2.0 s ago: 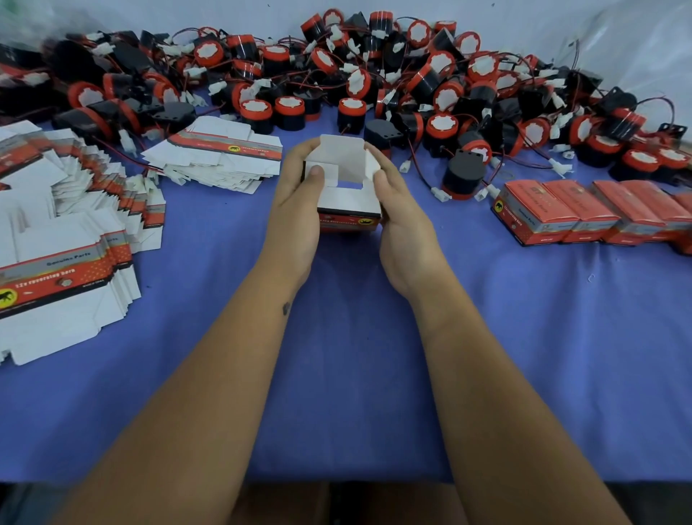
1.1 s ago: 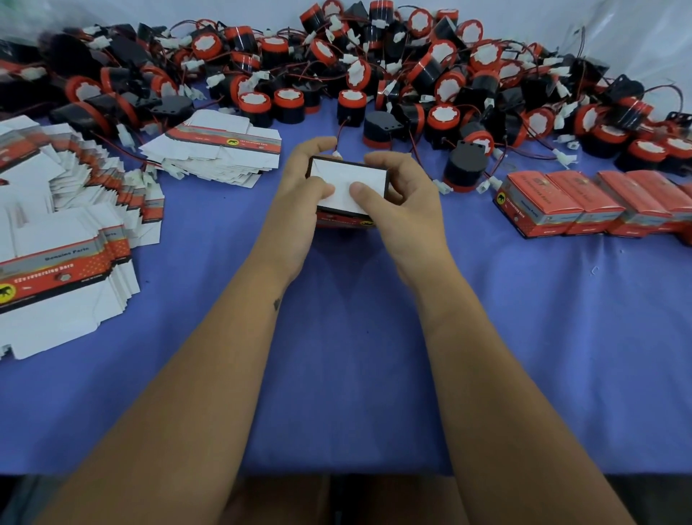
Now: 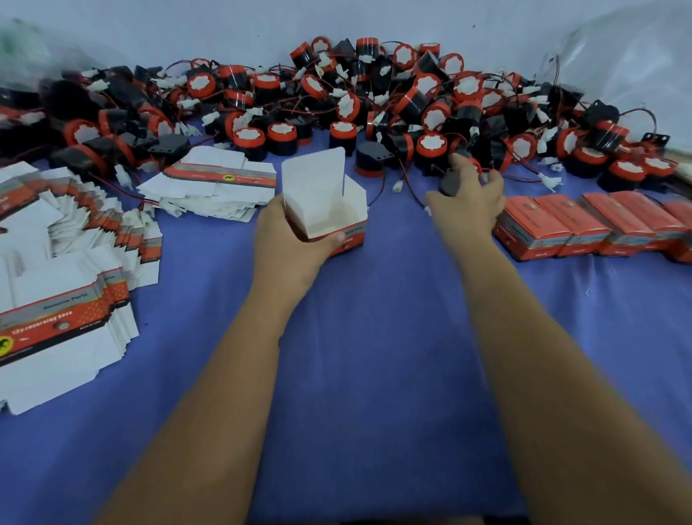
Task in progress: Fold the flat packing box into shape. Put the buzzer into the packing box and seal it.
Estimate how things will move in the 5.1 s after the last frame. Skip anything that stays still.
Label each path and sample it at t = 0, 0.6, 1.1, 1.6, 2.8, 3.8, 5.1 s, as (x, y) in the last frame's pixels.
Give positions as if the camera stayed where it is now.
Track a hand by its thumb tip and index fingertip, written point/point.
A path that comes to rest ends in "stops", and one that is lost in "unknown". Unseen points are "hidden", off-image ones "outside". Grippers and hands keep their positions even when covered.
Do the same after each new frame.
red and white packing box: (327, 214) (321, 211) (324, 214) (330, 214) (338, 221) (339, 226) (339, 230)
red and black buzzer: (456, 182) (406, 217) (365, 196) (335, 219) (333, 229) (326, 231) (326, 231)
left hand: (347, 230)/(306, 195) (342, 227)/(296, 191) (355, 233)/(312, 196) (354, 241)/(314, 203) (354, 249)/(326, 205) (333, 227)/(328, 195) (349, 220)/(324, 191)
right hand: (434, 192)/(453, 158) (400, 219)/(444, 190) (355, 227)/(388, 182) (357, 222)/(362, 189) (367, 218)/(372, 222) (368, 197)/(364, 178) (370, 215)/(368, 209)

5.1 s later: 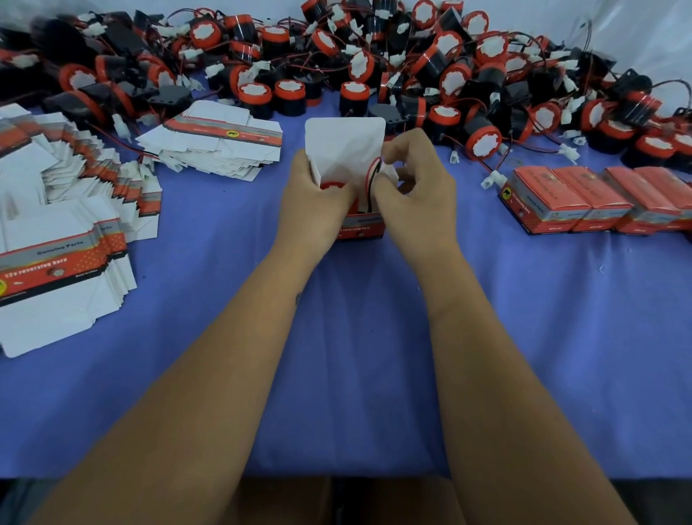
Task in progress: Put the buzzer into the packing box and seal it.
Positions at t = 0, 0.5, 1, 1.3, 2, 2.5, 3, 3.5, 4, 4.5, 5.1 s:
red and white packing box: (348, 193) (348, 191) (349, 191) (348, 190) (352, 194) (352, 194) (349, 209) (346, 199) stops
red and black buzzer: (335, 189) (351, 200) (347, 197) (344, 196) (344, 199) (347, 202) hidden hidden hidden hidden hidden
left hand: (359, 181)/(334, 149) (349, 165)/(337, 151) (339, 160)/(339, 155) (337, 170)/(344, 157) (333, 180)/(345, 151) (331, 186)/(340, 160) (321, 185)/(336, 174) (334, 204)/(341, 169) (327, 185)/(340, 169) (333, 197)/(338, 164) (331, 192)/(339, 163)
right hand: (382, 176)/(381, 168) (365, 184)/(359, 192) (372, 188)/(363, 185) (368, 186)/(360, 189) (366, 184)/(371, 173) (366, 184)/(383, 155) (375, 189)/(361, 182) (353, 214)/(358, 172) (361, 208)/(357, 175) (360, 201)/(359, 173) (363, 192)/(363, 186)

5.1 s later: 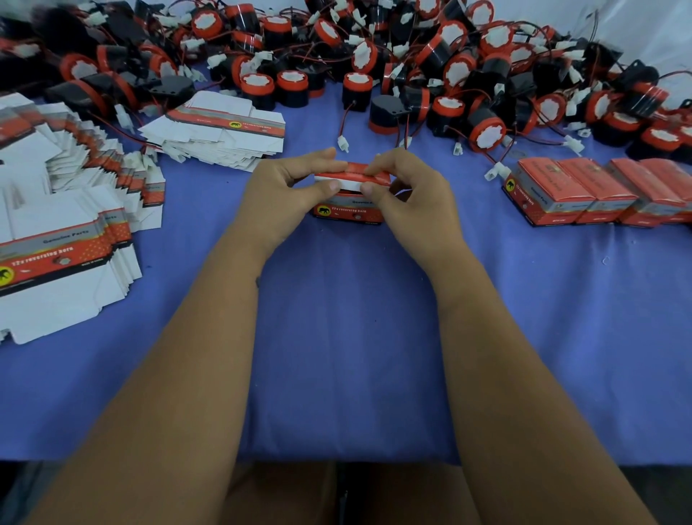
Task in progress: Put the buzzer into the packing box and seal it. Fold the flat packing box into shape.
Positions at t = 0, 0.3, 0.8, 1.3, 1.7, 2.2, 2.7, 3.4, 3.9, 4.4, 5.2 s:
red and white packing box: (351, 193) (358, 191) (355, 190) (361, 189) (354, 184) (524, 194) (597, 207) stops
red and white packing box: (223, 120) (223, 120) (223, 120) (223, 120) (223, 120) (223, 120) (223, 120) (320, 179) (321, 166) (347, 183) (353, 155)
left hand: (335, 183)/(343, 153) (347, 186)/(350, 164) (336, 170)/(346, 154) (343, 169)/(361, 138) (341, 163)/(327, 130) (355, 167)/(383, 168) (350, 186)/(373, 175) (320, 189)/(311, 169) (305, 188)/(310, 139) (341, 178)/(339, 102) (294, 107)/(329, 111)
right hand: (366, 183)/(366, 177) (381, 166)/(377, 160) (378, 173)/(375, 160) (374, 180)/(369, 161) (385, 175)/(379, 158) (483, 219)/(457, 204) (402, 189)/(402, 165) (346, 212)/(356, 193) (356, 192)/(350, 198) (373, 158)/(362, 161) (368, 149)/(367, 129)

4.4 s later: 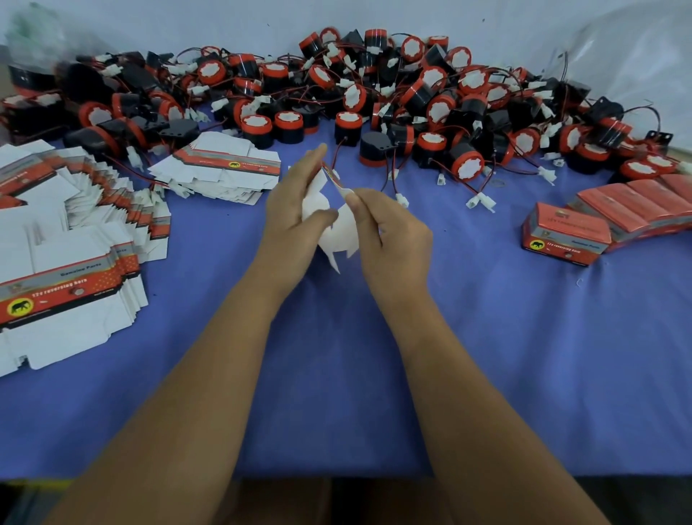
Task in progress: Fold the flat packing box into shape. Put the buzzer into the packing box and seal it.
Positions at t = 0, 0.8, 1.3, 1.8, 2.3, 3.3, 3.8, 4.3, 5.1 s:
red and white packing box: (335, 217) (340, 192) (352, 210) (351, 211) (348, 223) (280, 181) (283, 179) (310, 184) (299, 179)
red and black buzzer: (375, 148) (375, 148) (375, 148) (375, 148) (375, 148) (375, 148) (349, 192) (364, 194) (368, 191)
left hand: (330, 212)/(327, 147) (287, 154)/(319, 154) (326, 179)/(330, 164) (326, 190)/(337, 165) (328, 214)/(336, 188) (316, 197)/(233, 155) (317, 199)/(261, 174) (322, 213)/(288, 174) (324, 199)/(273, 172)
right hand: (357, 195)/(348, 197) (351, 188)/(352, 169) (362, 210)/(362, 194) (364, 201)/(357, 170) (357, 221)/(362, 192) (362, 206)/(359, 185) (419, 229)/(439, 251) (362, 189)/(385, 162) (369, 203)/(402, 158)

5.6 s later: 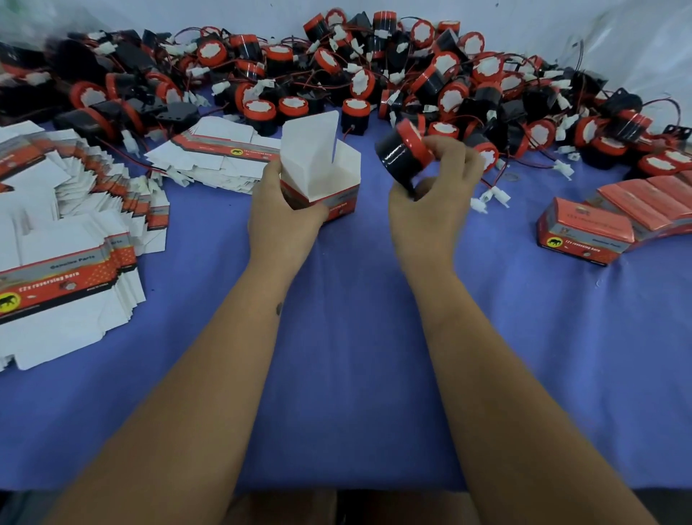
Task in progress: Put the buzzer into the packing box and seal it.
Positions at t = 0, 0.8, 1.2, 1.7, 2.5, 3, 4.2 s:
red and white packing box: (320, 174) (347, 185) (344, 201) (344, 206) (338, 197) (351, 208) (342, 200)
red and black buzzer: (403, 150) (339, 188) (331, 209) (333, 212) (338, 213) (340, 214) (330, 210)
left hand: (344, 192)/(303, 153) (343, 222)/(335, 175) (324, 199)/(333, 176) (331, 197)/(324, 185) (332, 202)/(317, 189) (339, 199)/(337, 175) (335, 195)/(326, 180)
right hand: (404, 188)/(417, 145) (343, 203)/(352, 191) (424, 178)/(419, 177) (415, 166)/(405, 159) (331, 209)/(329, 234) (355, 169)/(356, 144) (390, 182)/(391, 160)

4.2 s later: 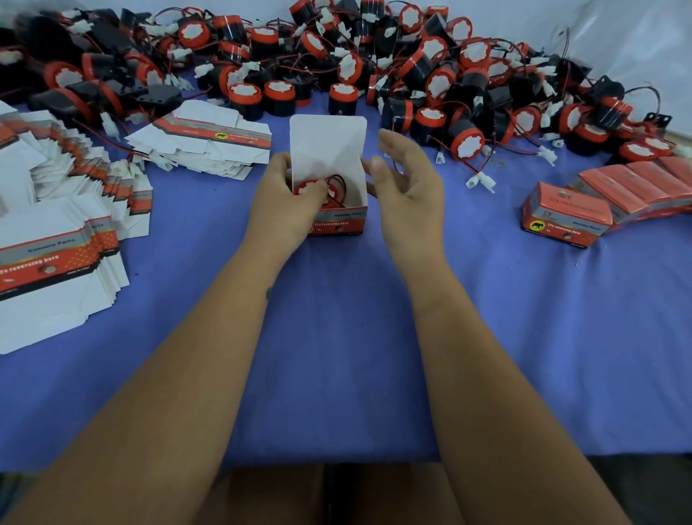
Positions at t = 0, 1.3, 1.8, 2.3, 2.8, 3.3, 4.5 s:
red and white packing box: (329, 184) (334, 203) (336, 201) (338, 204) (340, 201) (342, 197) (461, 185)
left hand: (322, 179)/(313, 164) (311, 185)/(325, 176) (325, 210)/(325, 175) (324, 188)/(327, 169) (328, 207)/(330, 176) (325, 194)/(328, 189) (280, 172)/(300, 176)
right hand: (376, 164)/(378, 142) (353, 203)/(338, 181) (349, 215)/(342, 180) (355, 195)/(350, 178) (364, 190)/(350, 181) (363, 183)/(346, 179) (401, 190)/(413, 185)

